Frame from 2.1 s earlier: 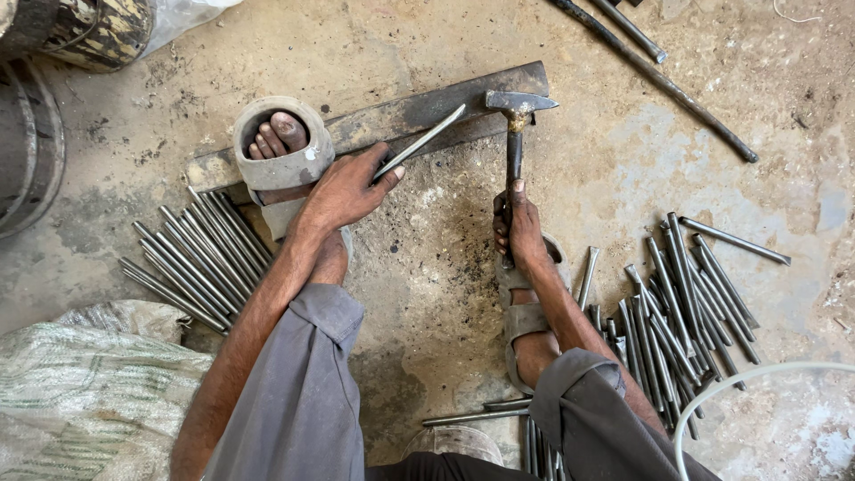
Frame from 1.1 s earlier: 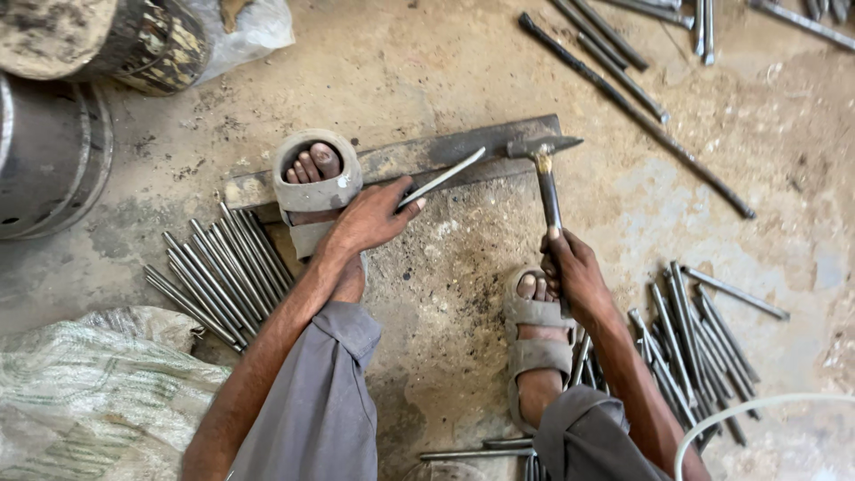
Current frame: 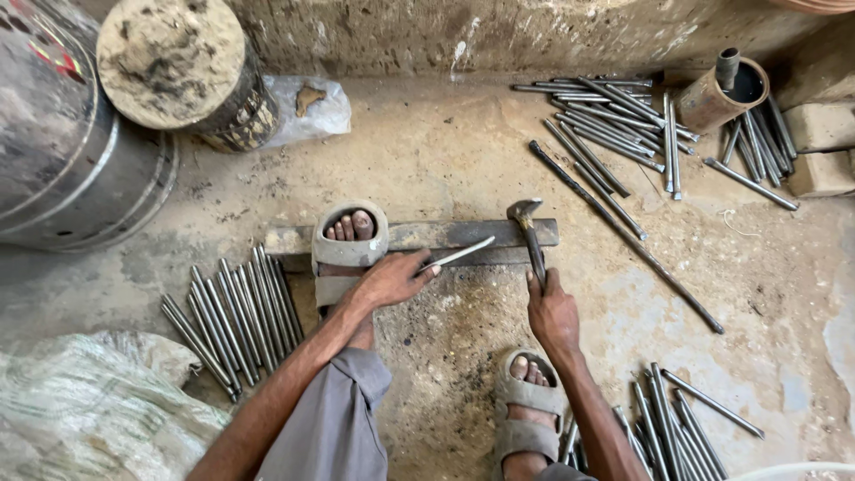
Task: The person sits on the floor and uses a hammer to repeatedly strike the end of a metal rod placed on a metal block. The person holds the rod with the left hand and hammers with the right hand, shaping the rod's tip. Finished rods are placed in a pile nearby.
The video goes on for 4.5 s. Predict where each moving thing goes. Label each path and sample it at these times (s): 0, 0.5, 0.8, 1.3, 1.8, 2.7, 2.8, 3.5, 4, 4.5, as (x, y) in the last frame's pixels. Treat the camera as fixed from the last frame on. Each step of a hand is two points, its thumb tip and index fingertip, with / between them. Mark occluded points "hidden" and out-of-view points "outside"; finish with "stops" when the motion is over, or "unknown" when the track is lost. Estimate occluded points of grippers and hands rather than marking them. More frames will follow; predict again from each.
hammer with dark handle: (533, 243) (571, 260) (583, 306) (590, 315) (602, 307) (603, 312) (615, 288) (623, 291) (619, 340) (626, 357)
short steel rod: (454, 255) (447, 237) (464, 248) (474, 263) (483, 269) (484, 281) (487, 284) (499, 288) (505, 290) (510, 295)
left hand: (435, 272)/(430, 253) (425, 254)/(421, 244) (444, 264)/(438, 253) (456, 279)/(447, 266) (466, 286)/(456, 272) (467, 301)/(456, 284) (471, 303)/(460, 284) (483, 307)/(470, 292) (487, 310)/(475, 295) (494, 313)/(479, 293)
right hand: (532, 274)/(542, 284) (560, 287)/(562, 301) (574, 332)/(581, 342) (584, 340)/(596, 345) (593, 334)/(598, 338) (598, 340)/(610, 340) (606, 307)/(615, 315) (616, 313)/(626, 321) (617, 368)/(629, 373) (620, 383)/(628, 390)

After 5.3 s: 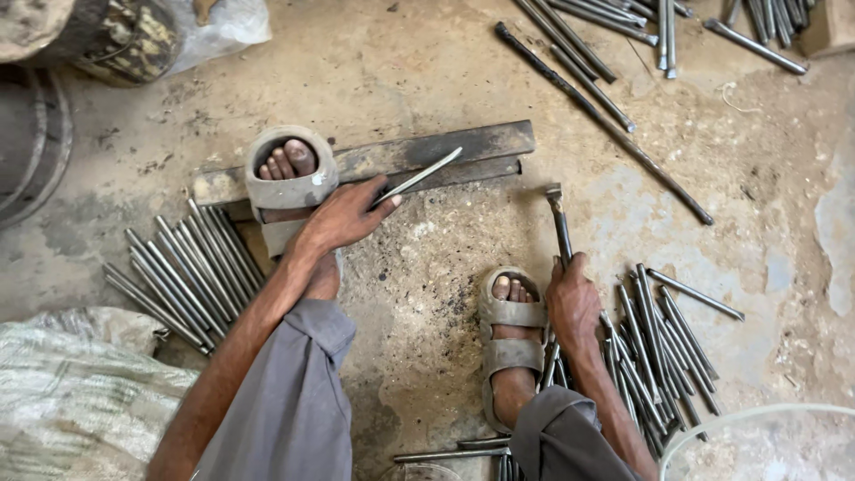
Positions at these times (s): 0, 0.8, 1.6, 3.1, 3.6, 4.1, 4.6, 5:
hammer with dark handle: (561, 227) (567, 214) (568, 189) (553, 191) (564, 211) (560, 216) (565, 193) (562, 219)
right hand: (555, 259)/(573, 261) (562, 242)/(568, 248) (563, 219)/(576, 224) (551, 228)/(567, 229) (557, 238)/(561, 247) (552, 247)/(558, 252) (558, 221)/(563, 229) (556, 249)/(564, 256)

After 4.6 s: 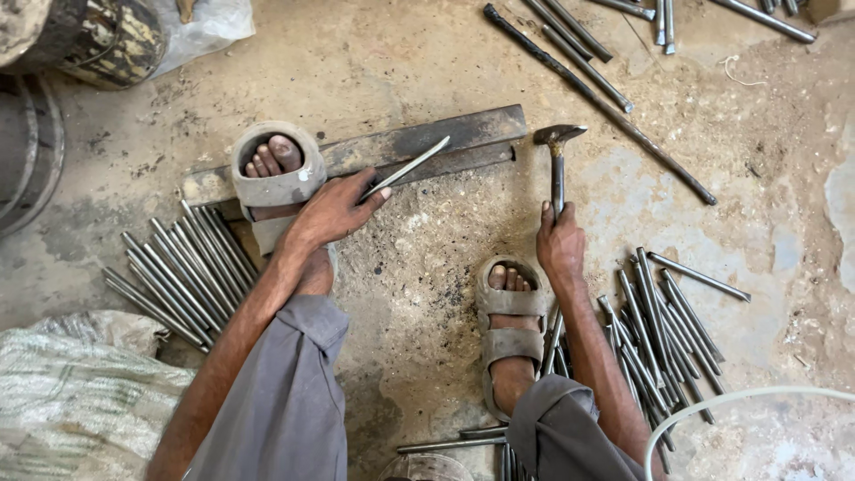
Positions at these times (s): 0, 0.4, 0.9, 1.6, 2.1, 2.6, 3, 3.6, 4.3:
hammer with dark handle: (557, 175) (554, 202) (553, 192) (553, 186) (567, 195) stops
right hand: (550, 204)/(556, 213) (548, 234)/(557, 241) (546, 223)/(558, 225) (545, 216)/(557, 219) (557, 222)/(552, 239) (562, 226)/(550, 245) stops

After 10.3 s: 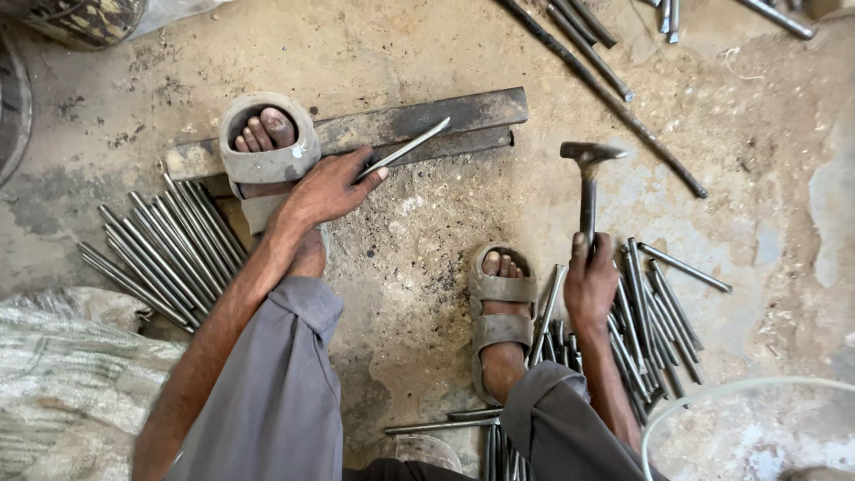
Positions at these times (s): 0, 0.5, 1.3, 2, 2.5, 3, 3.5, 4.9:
hammer with dark handle: (588, 203) (534, 136) (542, 93) (476, 95) (475, 104) (484, 107) (532, 17) (466, 119)
short steel rod: (406, 147) (412, 113) (402, 118) (396, 114) (401, 120) (398, 113) (398, 113) (413, 127)
left hand: (378, 179)/(365, 167) (383, 126)/(378, 126) (367, 131)/(365, 129) (359, 126)/(353, 130) (365, 143)/(363, 144) (366, 134)/(359, 131) (362, 135)/(354, 137) (367, 151)/(361, 143)
right hand: (574, 240)/(582, 245) (533, 184)/(537, 187) (513, 141)/(522, 123) (484, 138)/(495, 150) (478, 137)/(489, 150) (486, 153)/(490, 162) (525, 104)/(518, 113) (464, 152)/(473, 160)

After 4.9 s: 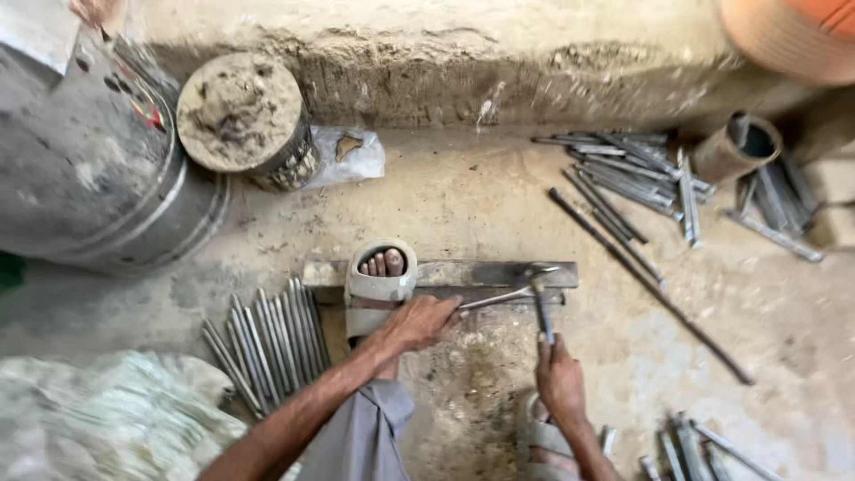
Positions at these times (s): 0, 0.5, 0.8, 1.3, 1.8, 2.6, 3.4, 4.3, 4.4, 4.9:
hammer with dark handle: (541, 307) (532, 311) (531, 314) (535, 327) (536, 321) (523, 318) (521, 318) (534, 317) (536, 317) (527, 310)
short steel rod: (489, 301) (449, 315) (463, 295) (622, 383) (627, 448) stops
short steel rod: hidden hidden hidden hidden hidden (252, 331) (262, 318) (473, 286) (466, 288) (463, 288)
left hand: (457, 319)/(451, 310) (440, 322)/(431, 319) (447, 313)/(440, 308) (611, 432)/(597, 395) (472, 309)/(459, 278) (287, 347)/(256, 337) (275, 327)/(280, 322) (447, 305)/(444, 287) (436, 305)/(433, 293) (438, 302)/(434, 294)
right hand: (538, 335)/(543, 341) (534, 340)/(538, 343) (531, 344)/(535, 343) (529, 350)/(543, 336) (534, 351)/(537, 350) (519, 344)/(520, 358) (516, 342)/(516, 353) (534, 347)/(527, 363) (537, 345)/(529, 366) (532, 344)/(534, 349)

